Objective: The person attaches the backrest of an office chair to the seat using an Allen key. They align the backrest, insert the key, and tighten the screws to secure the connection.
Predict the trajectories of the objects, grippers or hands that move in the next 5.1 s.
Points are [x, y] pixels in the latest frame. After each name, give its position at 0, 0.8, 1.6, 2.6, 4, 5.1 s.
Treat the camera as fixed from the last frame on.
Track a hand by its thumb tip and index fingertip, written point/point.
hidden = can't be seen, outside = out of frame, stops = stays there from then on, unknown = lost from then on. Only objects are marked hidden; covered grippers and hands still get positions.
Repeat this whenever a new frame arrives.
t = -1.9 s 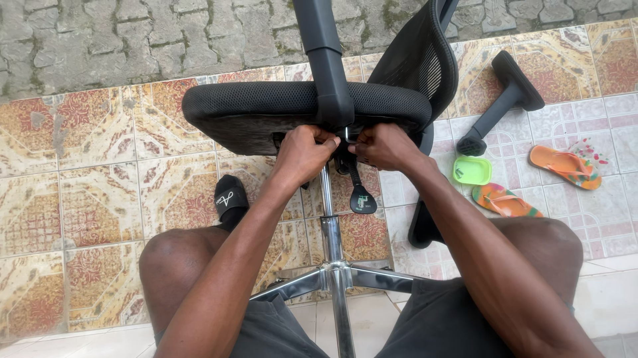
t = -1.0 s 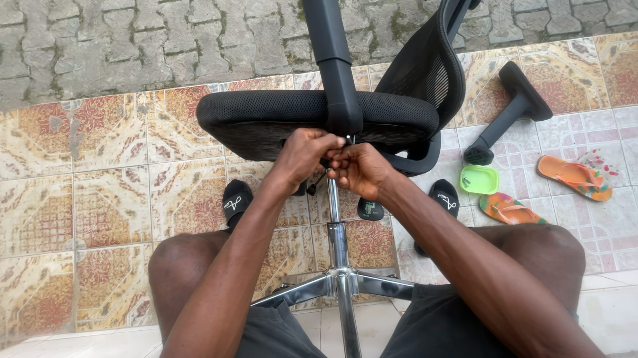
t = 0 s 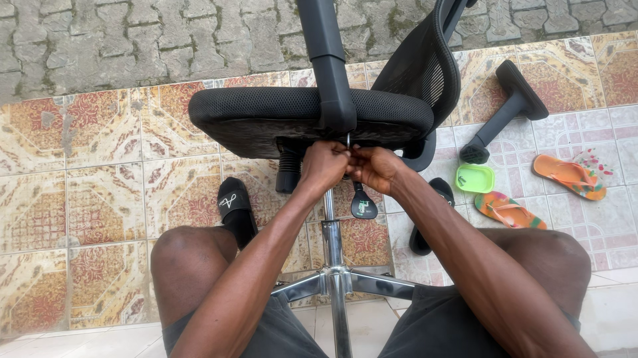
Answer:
left hand: [347, 157]/[348, 157] [325, 132]/[326, 141] [321, 150]/[322, 142] [319, 150]/[320, 137] [316, 148]/[318, 138] [318, 146]/[322, 141]
right hand: [357, 149]/[348, 154] [347, 131]/[343, 142] [361, 157]/[366, 160] [339, 148]/[347, 166] [336, 147]/[339, 169] [325, 146]/[327, 168]

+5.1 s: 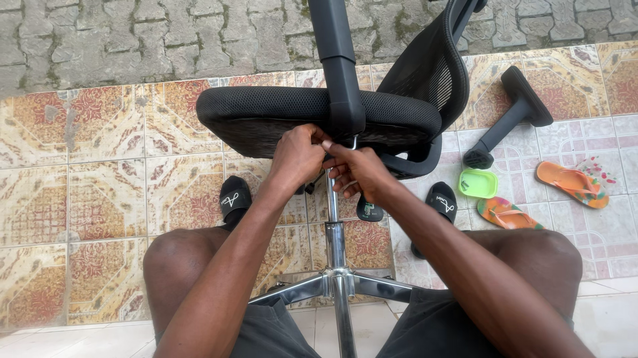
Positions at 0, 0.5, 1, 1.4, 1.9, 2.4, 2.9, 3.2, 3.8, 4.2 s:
right hand: [328, 147]/[329, 169] [366, 164]/[377, 165] [374, 127]/[379, 153] [349, 134]/[345, 165] [344, 148]/[356, 163] [363, 148]/[382, 166] [367, 127]/[364, 146] [364, 140]/[358, 154] [335, 140]/[322, 155] [345, 148]/[356, 163]

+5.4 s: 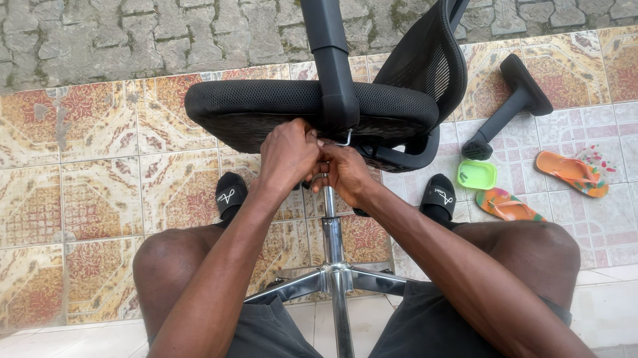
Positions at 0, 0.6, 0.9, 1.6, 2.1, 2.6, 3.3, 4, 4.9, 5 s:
silver Allen key: [343, 143] [355, 146] [353, 142] [344, 141] [346, 146] [355, 146] [351, 143] [346, 144] [331, 149] [329, 152]
left hand: [312, 133]/[310, 141] [321, 145]/[315, 148] [324, 138]/[321, 147] [316, 132]/[319, 143] [312, 143]/[315, 139] [325, 149]/[326, 145] [344, 134]/[346, 141] [344, 136]/[353, 138] [337, 145]/[340, 152] [339, 149]/[341, 159]
right hand: [321, 141]/[311, 157] [370, 146]/[368, 154] [373, 127]/[361, 146] [327, 136]/[317, 152] [318, 145]/[316, 151] [356, 156]/[363, 148] [353, 144]/[365, 156] [357, 146]/[360, 153] [345, 138]/[343, 148] [345, 135]/[345, 144]

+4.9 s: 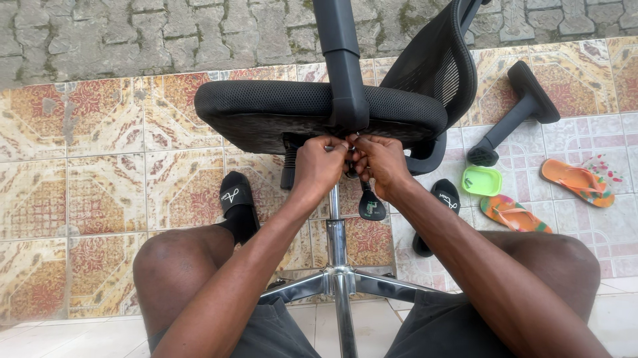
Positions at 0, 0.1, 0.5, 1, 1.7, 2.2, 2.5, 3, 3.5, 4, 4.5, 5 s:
silver Allen key: [339, 148] [337, 150] [335, 150] [337, 148] [360, 155] [486, 153] [490, 181] [481, 185] [563, 162] [433, 166] [302, 163] [297, 153]
small dark screw: [356, 135] [358, 134] hidden hidden [370, 151] [500, 151] [509, 186] hidden hidden hidden hidden hidden
left hand: [345, 144]/[348, 151] [347, 148]/[349, 158] [341, 147]/[345, 153] [342, 144]/[344, 149] [354, 155]/[365, 154] [480, 159]/[487, 150] [486, 179]/[492, 180] [478, 186]/[482, 187] [561, 165]/[568, 162] [430, 191]/[440, 183] [292, 173]/[292, 165] [299, 144]/[304, 153]
right hand: [354, 137]/[351, 147] [354, 135]/[353, 144] [362, 131]/[364, 138] [363, 129]/[364, 139] [373, 155]/[371, 163] [497, 154]/[492, 161] [512, 183]/[508, 184] [479, 193]/[477, 189] [557, 211]/[549, 204] [445, 152]/[423, 156] [315, 158]/[302, 161] [300, 152]/[301, 144]

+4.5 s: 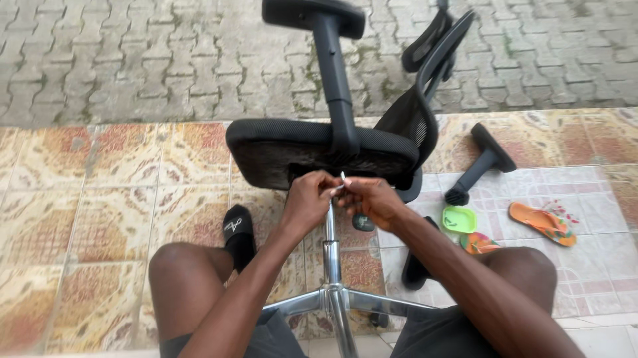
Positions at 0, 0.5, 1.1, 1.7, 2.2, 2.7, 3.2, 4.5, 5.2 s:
silver Allen key: [341, 183] [333, 180] [334, 179] [336, 181] [336, 181] [334, 181] [338, 182] [347, 174] [335, 168]
left hand: [334, 189]/[335, 183] [333, 175]/[336, 182] [329, 174]/[332, 180] [331, 175]/[332, 182] [331, 173]/[332, 180] [328, 175]/[330, 179] [329, 177]/[336, 183] [328, 172]/[334, 184] [318, 166]/[318, 166]
right hand: [350, 180]/[339, 184] [336, 178]/[336, 173] [343, 181]/[339, 189] [345, 180]/[341, 188] [342, 181]/[338, 190] [341, 179]/[338, 189] [347, 180]/[348, 190] [357, 167]/[333, 173] [346, 165]/[334, 174]

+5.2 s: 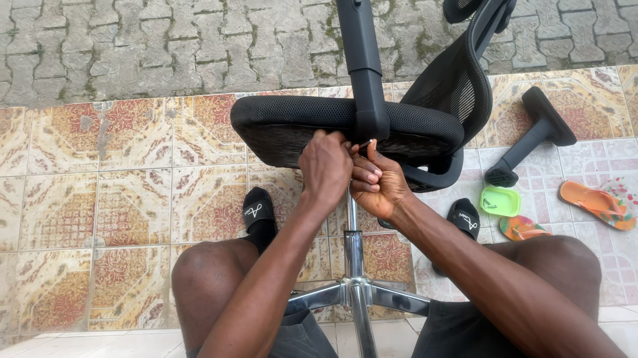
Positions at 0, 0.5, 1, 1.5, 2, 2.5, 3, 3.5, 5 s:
silver Allen key: [363, 144] [358, 145] [355, 153] [355, 151] [350, 155] [348, 154] [350, 157] [364, 153] [350, 153]
left hand: [341, 142]/[341, 142] [357, 143]/[358, 138] [340, 156]/[338, 147] [354, 156]/[344, 158] [350, 153]/[345, 154] [347, 151]/[343, 155] [347, 149]/[346, 157] [342, 153]/[349, 154] [342, 155]/[340, 153]
right hand: [377, 141]/[361, 153] [366, 141]/[358, 153] [334, 153]/[339, 155] [338, 160]/[346, 169] [343, 163]/[350, 177] [355, 155]/[352, 159] [357, 158]/[356, 160] [389, 149]/[373, 157] [332, 160]/[333, 173]

